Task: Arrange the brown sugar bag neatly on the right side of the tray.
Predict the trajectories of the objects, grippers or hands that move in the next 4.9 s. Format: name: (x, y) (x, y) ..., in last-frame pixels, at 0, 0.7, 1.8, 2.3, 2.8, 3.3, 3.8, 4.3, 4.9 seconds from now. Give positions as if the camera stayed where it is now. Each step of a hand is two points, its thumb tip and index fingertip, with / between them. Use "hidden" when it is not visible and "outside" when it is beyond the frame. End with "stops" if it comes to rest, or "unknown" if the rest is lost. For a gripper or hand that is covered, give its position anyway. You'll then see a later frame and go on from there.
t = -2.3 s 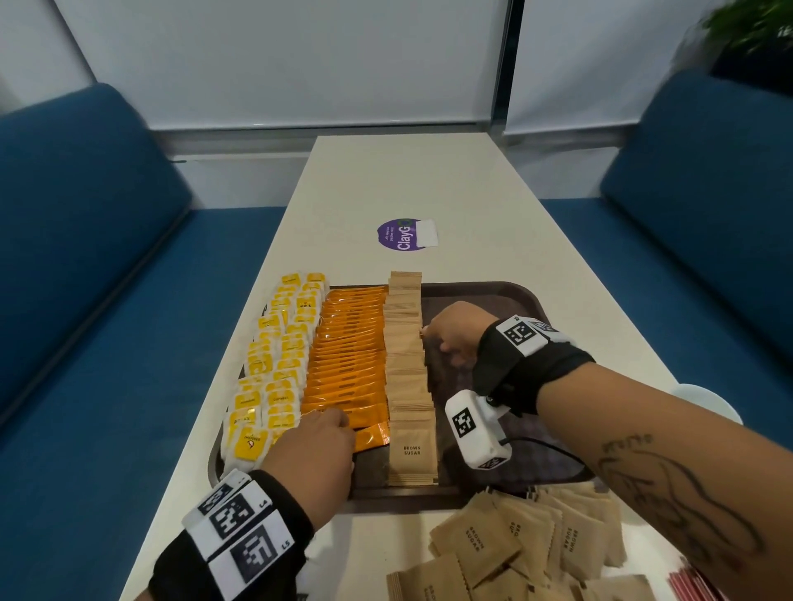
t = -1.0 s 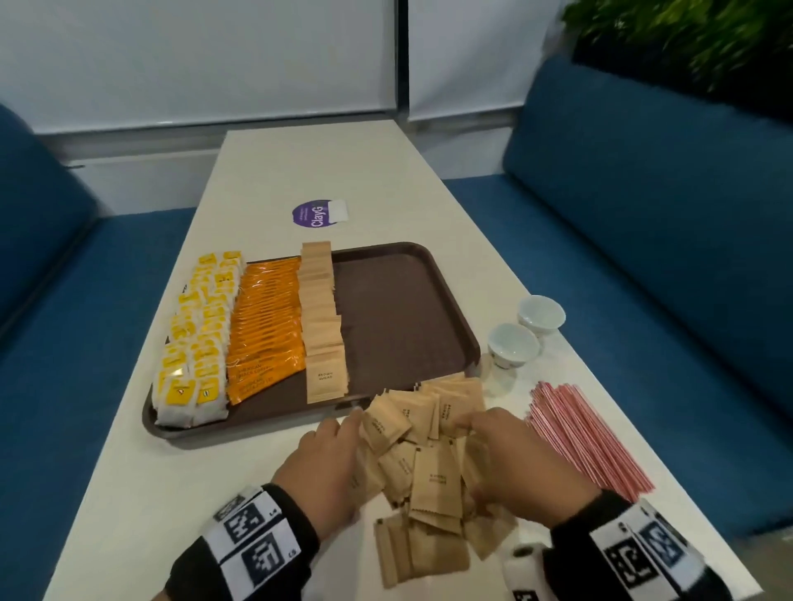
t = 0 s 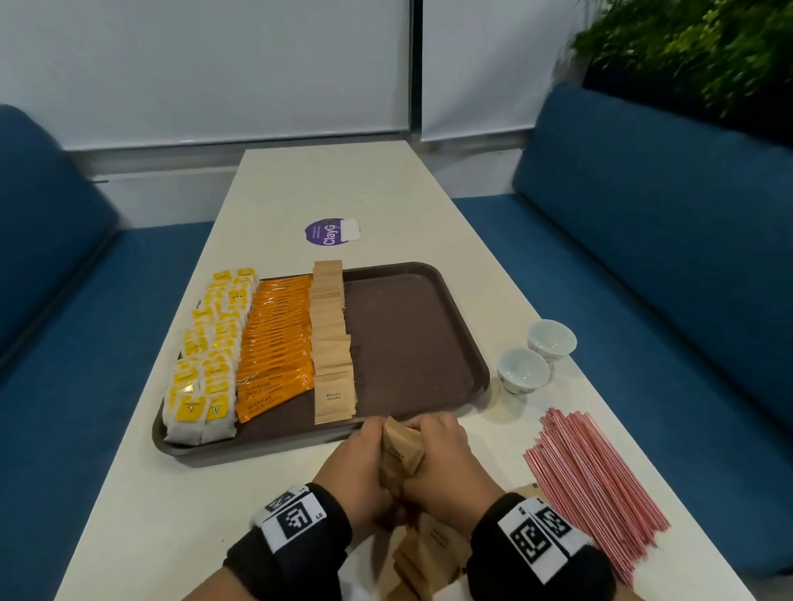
stack of brown sugar packets: (400, 451) (353, 392) (328, 432) (351, 425) (313, 381) (311, 366) (292, 378) (289, 389) (305, 373)
brown sugar packet: hidden hidden hidden (350, 382) (325, 313) (320, 288) (369, 266) (355, 272) (326, 250)
left hand: (404, 494)/(401, 428) (375, 397)/(364, 372) (338, 432)/(339, 408) (359, 407)/(358, 388) (314, 363)/(316, 346) (308, 346)/(304, 330) (293, 361)/(293, 345) (294, 373)/(290, 355) (304, 357)/(301, 338)
right hand: (389, 482)/(391, 432) (366, 389)/(343, 372) (393, 512)/(376, 463) (348, 366)/(349, 363) (342, 307)/(349, 306) (346, 275)/(346, 276) (372, 257)/(366, 250) (359, 266)/(364, 264) (300, 312)/(312, 312)

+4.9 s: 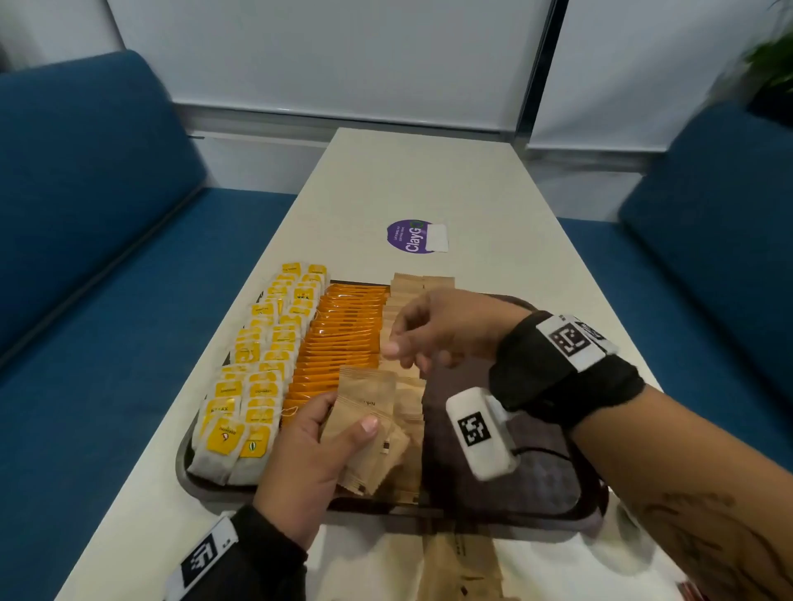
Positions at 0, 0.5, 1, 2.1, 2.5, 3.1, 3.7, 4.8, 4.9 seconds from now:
stack of brown sugar packets: (367, 431) (366, 455) (348, 459) (357, 451) (361, 446) (367, 454) (353, 449) stops
brown sugar packet: hidden (378, 381) (451, 291) (437, 305) (437, 307) (437, 307) (437, 307) hidden hidden
brown sugar packet: hidden hidden hidden hidden hidden hidden (387, 363) (438, 310) (435, 311)
left hand: (374, 422)/(372, 386) (374, 434)/(370, 395) (360, 443)/(355, 406) (367, 441)/(360, 398) (350, 412)/(362, 392) (368, 446)/(366, 386) (363, 434)/(347, 387) (351, 446)/(341, 394) (358, 442)/(346, 391)
right hand: (379, 356)/(393, 358) (390, 390)/(393, 369) (457, 292)/(462, 288) (432, 307)/(440, 302) (354, 467)/(358, 412) (374, 417)/(380, 394) (398, 365)/(405, 360) (451, 297)/(455, 295) (430, 306)/(444, 301)

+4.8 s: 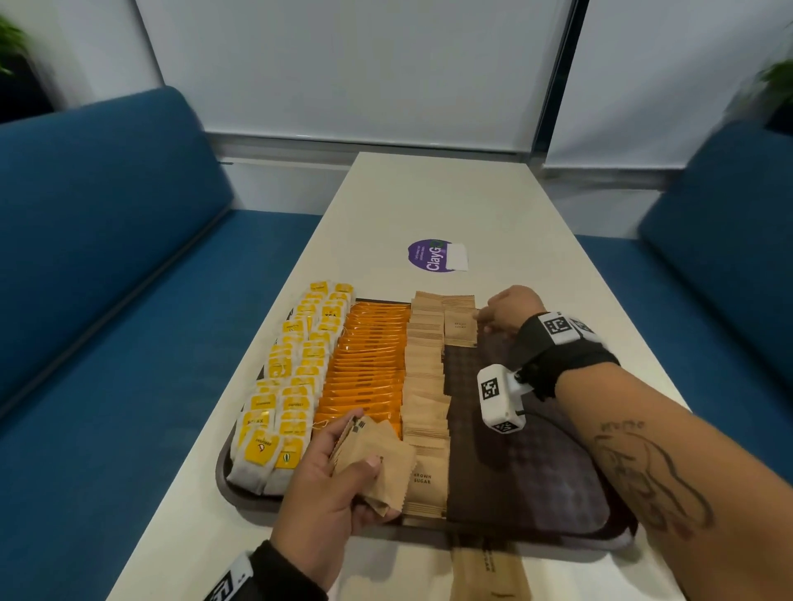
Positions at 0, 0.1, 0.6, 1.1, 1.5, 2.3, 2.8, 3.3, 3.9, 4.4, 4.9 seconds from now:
stack of brown sugar packets: (375, 462) (380, 460) (381, 471) (371, 463) (366, 460) (368, 462) (392, 465) (383, 469) (372, 462) (366, 457) (380, 457)
brown sugar packet: hidden hidden (415, 462) (442, 382) (483, 316) (460, 332) (463, 336) (463, 336) (463, 336) hidden hidden
brown sugar packet: hidden hidden hidden hidden hidden hidden hidden (425, 429) (484, 323) (460, 344) (459, 342)
left hand: (381, 459)/(372, 408) (389, 455)/(377, 405) (387, 450)/(379, 415) (378, 451)/(364, 414) (375, 449)/(363, 414) (370, 452)/(362, 415) (404, 460)/(385, 409) (379, 455)/(376, 420) (365, 449)/(360, 419) (364, 448)/(357, 416) (381, 449)/(373, 413)
right hand: (473, 315)/(477, 313) (454, 324)/(467, 319) (420, 463)/(428, 440) (454, 398)/(457, 383) (483, 323)/(487, 330) (462, 335)/(472, 330) (412, 470)/(421, 436) (446, 447)/(449, 436) (506, 331)/(503, 326) (459, 335)/(470, 332) (456, 338)/(470, 334)

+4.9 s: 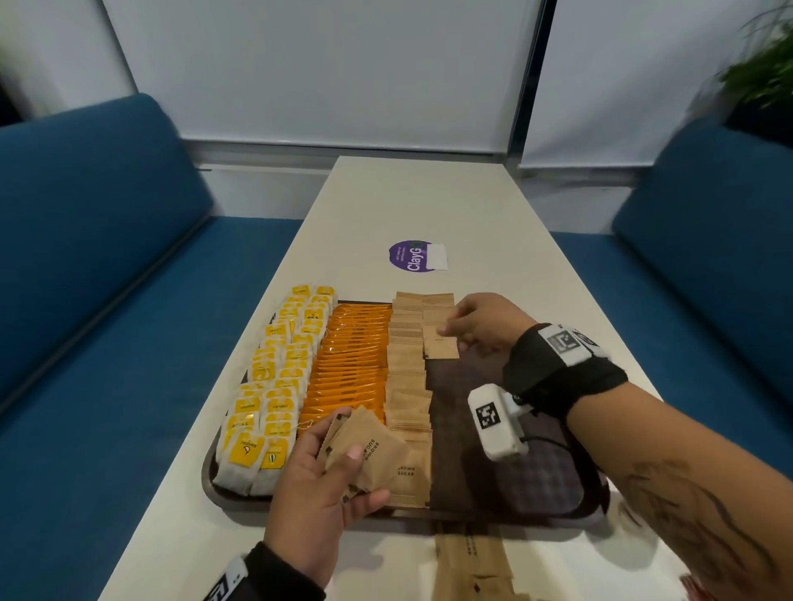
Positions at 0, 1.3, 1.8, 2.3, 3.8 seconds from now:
stack of brown sugar packets: (363, 451) (354, 457) (348, 456) (378, 456) (365, 463)
brown sugar packet: hidden (454, 351) (439, 348) stops
left hand: (364, 444)/(355, 409) (357, 447)/(349, 415) (352, 449)/(344, 416) (378, 444)/(370, 416) (369, 457)/(361, 439)
right hand: (435, 335)/(448, 330) (460, 345)/(459, 342) (438, 341)/(448, 339) (442, 369)/(451, 366) (467, 347)/(465, 340)

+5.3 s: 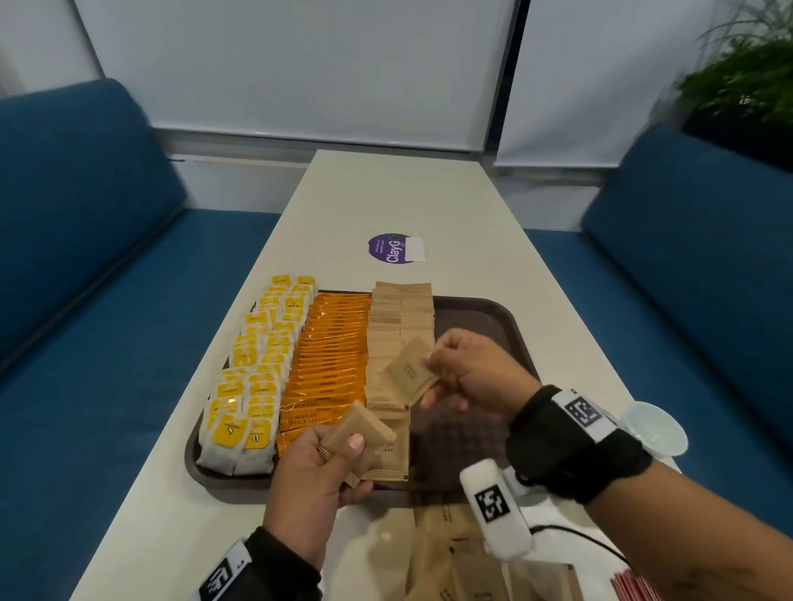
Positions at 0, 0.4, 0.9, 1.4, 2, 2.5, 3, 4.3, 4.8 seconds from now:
brown sugar packet: (411, 371) (429, 342) (420, 353) (419, 353) (419, 353) hidden hidden hidden hidden
brown sugar packet: hidden hidden (356, 428) (392, 432) (435, 359) (424, 357) stops
bunch of brown sugar packets: hidden hidden hidden hidden (459, 594) (459, 594) outside outside outside
left hand: (360, 434)/(355, 432) (347, 418)/(347, 419) (351, 423)/(350, 418) (387, 429)/(383, 418) (325, 484)/(338, 452) (330, 485)/(343, 473) outside/(417, 544) outside outside
right hand: (427, 352)/(438, 356) (438, 333)/(435, 323) (431, 334)/(432, 324) (392, 430)/(400, 421) (436, 352)/(431, 342) (421, 365)/(426, 337) outside/(467, 503) outside/(473, 579) outside

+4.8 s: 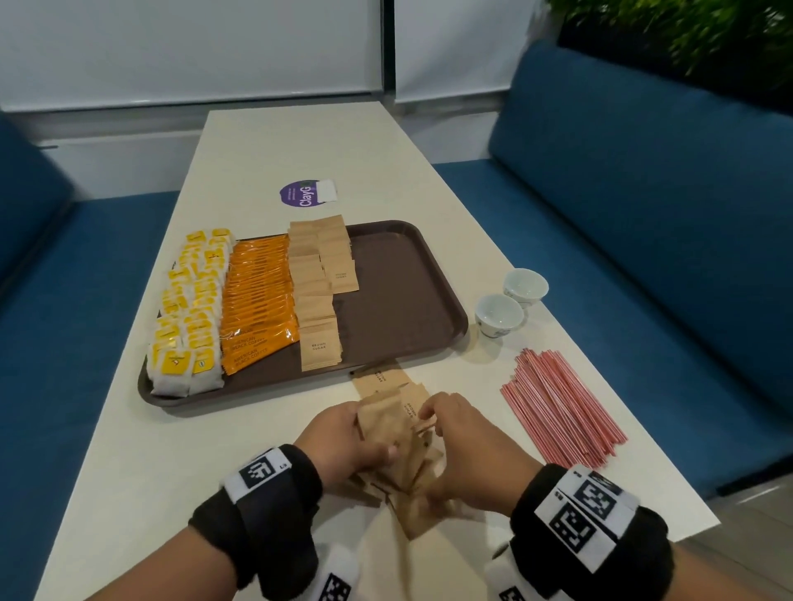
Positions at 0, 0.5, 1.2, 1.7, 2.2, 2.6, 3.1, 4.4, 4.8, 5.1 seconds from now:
bunch of brown sugar packets: (394, 440) (355, 420) (312, 417) (320, 422) (304, 416) (319, 395) (301, 381) (285, 370) (290, 359) (300, 358)
small stack of brown sugar packets: (380, 380) (380, 380) (389, 432) (383, 435) (376, 423) (349, 381) hidden hidden hidden hidden
brown sugar packet: hidden hidden hidden hidden hidden hidden (340, 365) (346, 285) (330, 270) (330, 270)
left hand: (395, 448)/(388, 429) (378, 432)/(368, 402) (324, 414)/(318, 397) (332, 422)/(311, 383) (313, 417)/(275, 355) (318, 388)/(341, 370) (319, 368)/(320, 353) (295, 364)/(287, 354) (296, 350)/(290, 340) (310, 350)/(303, 339)
right hand: (420, 503)/(413, 420) (404, 423)/(409, 421) (404, 447)/(373, 401) (399, 469)/(381, 393) (394, 432)/(385, 403) (346, 377)/(354, 361) (341, 373)/(352, 360) (346, 279)/(358, 285) (311, 278)/(329, 281) (321, 360)/(334, 344)

